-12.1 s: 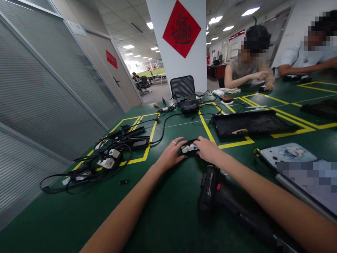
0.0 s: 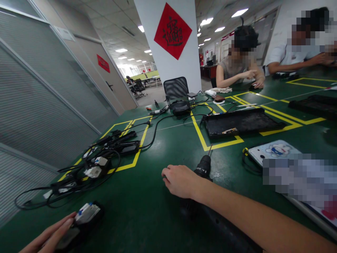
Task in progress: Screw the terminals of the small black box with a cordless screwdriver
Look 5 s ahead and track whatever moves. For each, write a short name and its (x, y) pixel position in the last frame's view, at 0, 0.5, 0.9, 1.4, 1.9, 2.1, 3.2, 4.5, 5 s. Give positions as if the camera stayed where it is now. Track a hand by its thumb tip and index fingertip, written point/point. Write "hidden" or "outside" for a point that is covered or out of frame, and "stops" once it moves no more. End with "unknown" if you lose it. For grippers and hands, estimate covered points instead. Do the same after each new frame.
small black box with white terminals: hidden hidden hidden (158, 170) (172, 159) (172, 158) (180, 156) stops
black and red cordless screwdriver: (194, 197) (194, 197) (194, 197) (194, 197) (194, 197) (194, 197) (194, 197) (237, 168) hidden
right hand: (164, 180)/(164, 178) (164, 181)/(164, 177) (164, 181)/(164, 177) (166, 170)/(165, 163) (177, 159)/(178, 159) (178, 159)/(178, 158) (191, 154)/(190, 151) (225, 177)/(222, 180) unknown

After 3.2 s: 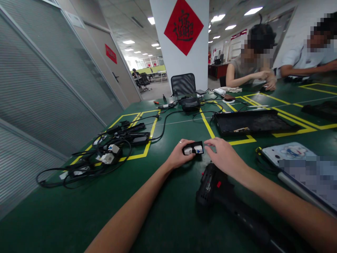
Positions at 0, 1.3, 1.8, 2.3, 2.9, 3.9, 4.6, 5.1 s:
black and red cordless screwdriver: (211, 185) (264, 161) hidden hidden (254, 179) (246, 184) hidden hidden
right hand: (206, 148)/(205, 145) (247, 170)/(241, 173) unknown

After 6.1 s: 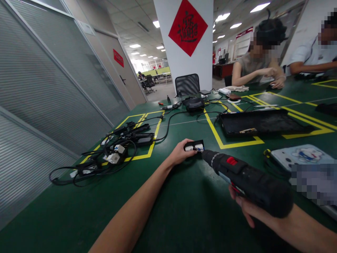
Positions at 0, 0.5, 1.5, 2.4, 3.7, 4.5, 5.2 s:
right hand: (236, 199)/(232, 196) (240, 197)/(237, 202) (242, 196)/(238, 201) (240, 196)/(236, 199) unknown

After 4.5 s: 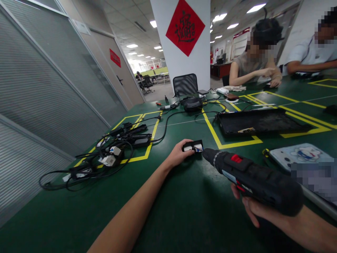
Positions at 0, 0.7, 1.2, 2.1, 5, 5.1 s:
black and red cordless screwdriver: (252, 179) (249, 177) (247, 183) (245, 187) hidden hidden
right hand: (242, 199)/(237, 198) (242, 200)/(236, 198) (237, 205)/(238, 205) (233, 199)/(229, 196) unknown

